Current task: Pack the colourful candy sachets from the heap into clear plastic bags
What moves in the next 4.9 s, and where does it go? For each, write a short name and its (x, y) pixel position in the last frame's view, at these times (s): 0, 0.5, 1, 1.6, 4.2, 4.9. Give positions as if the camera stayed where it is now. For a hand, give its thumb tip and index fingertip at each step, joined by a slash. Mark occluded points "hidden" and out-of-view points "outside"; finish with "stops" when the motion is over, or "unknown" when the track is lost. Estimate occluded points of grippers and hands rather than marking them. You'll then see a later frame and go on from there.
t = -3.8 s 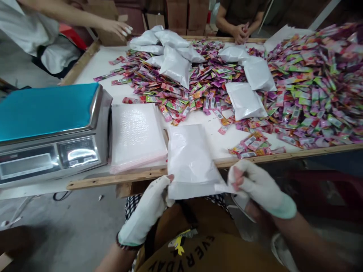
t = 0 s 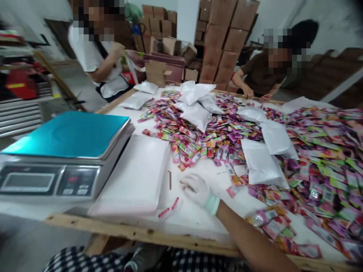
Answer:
right hand: (186, 186)/(180, 184) (186, 188)/(180, 187) (186, 188)/(180, 186) (177, 192)/(177, 179) (237, 169)/(241, 150) (255, 197)/(254, 181)

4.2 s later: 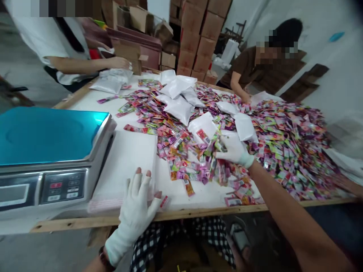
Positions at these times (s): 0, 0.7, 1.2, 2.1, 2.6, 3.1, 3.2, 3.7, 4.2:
bunch of colourful candy sachets: hidden hidden hidden hidden hidden (189, 193) (192, 190) (201, 155) (185, 146)
left hand: (159, 193)/(154, 173) (180, 173)/(182, 168) (201, 182)/(202, 180) (192, 170)/(195, 166) (195, 171)/(198, 171) (184, 189)/(187, 192) (187, 186)/(192, 185) (204, 161)/(200, 159) (188, 154)/(185, 154)
right hand: (218, 158)/(221, 142) (231, 177)/(230, 164) (219, 170)/(218, 166) (224, 184)/(220, 179) (220, 164)/(221, 161) (238, 194)/(236, 184) (239, 189)/(237, 182) (223, 186)/(225, 182) (228, 170)/(229, 161)

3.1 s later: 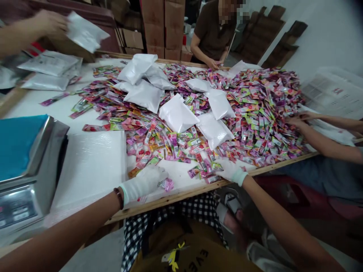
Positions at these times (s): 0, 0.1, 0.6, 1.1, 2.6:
bunch of colourful candy sachets: (166, 184) (167, 180) (174, 143) (149, 138) (137, 161)
left hand: (159, 181)/(164, 183) (160, 177)/(167, 175) (179, 148)/(174, 147) (154, 145)/(152, 146) (144, 166)/(142, 168)
right hand: (216, 172)/(214, 163) (217, 168)/(215, 161) (201, 168)/(204, 164) (202, 153)/(204, 142) (202, 163)/(201, 155)

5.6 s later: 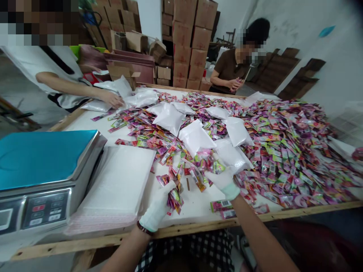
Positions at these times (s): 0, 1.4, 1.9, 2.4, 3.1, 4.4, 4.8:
white padded plastic bag: (116, 187) (116, 187) (125, 181) (153, 175) (158, 170) (158, 169) (155, 172)
bunch of colourful candy sachets: (173, 193) (188, 187) (196, 183) (199, 183) (194, 192) (188, 202) (188, 204)
right hand: (207, 172)/(209, 160) (179, 202)/(180, 187) (191, 187)/(194, 188) (194, 197)/(204, 175) (187, 200)/(186, 185) (183, 193)/(188, 184) (181, 207)/(182, 183)

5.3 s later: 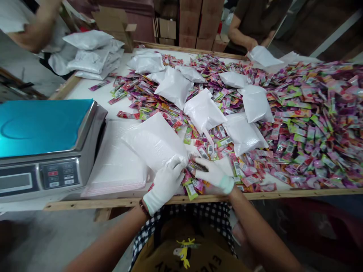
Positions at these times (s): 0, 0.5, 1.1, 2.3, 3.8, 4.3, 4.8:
white padded plastic bag: (156, 144) (137, 149) (140, 146) (165, 129) (182, 143) (184, 147) (176, 152)
bunch of colourful candy sachets: (193, 178) (187, 177) (183, 177) (198, 157) hidden hidden hidden
left hand: (183, 171)/(185, 167) (178, 162)/(176, 157) (176, 165)/(173, 162) (180, 140)/(179, 144) (209, 182)/(209, 182) (181, 181)/(182, 186) (188, 152)/(190, 145)
right hand: (191, 172)/(188, 160) (185, 169)/(180, 162) (184, 161)/(180, 156) (198, 141)/(193, 145) (186, 177)/(185, 174) unknown

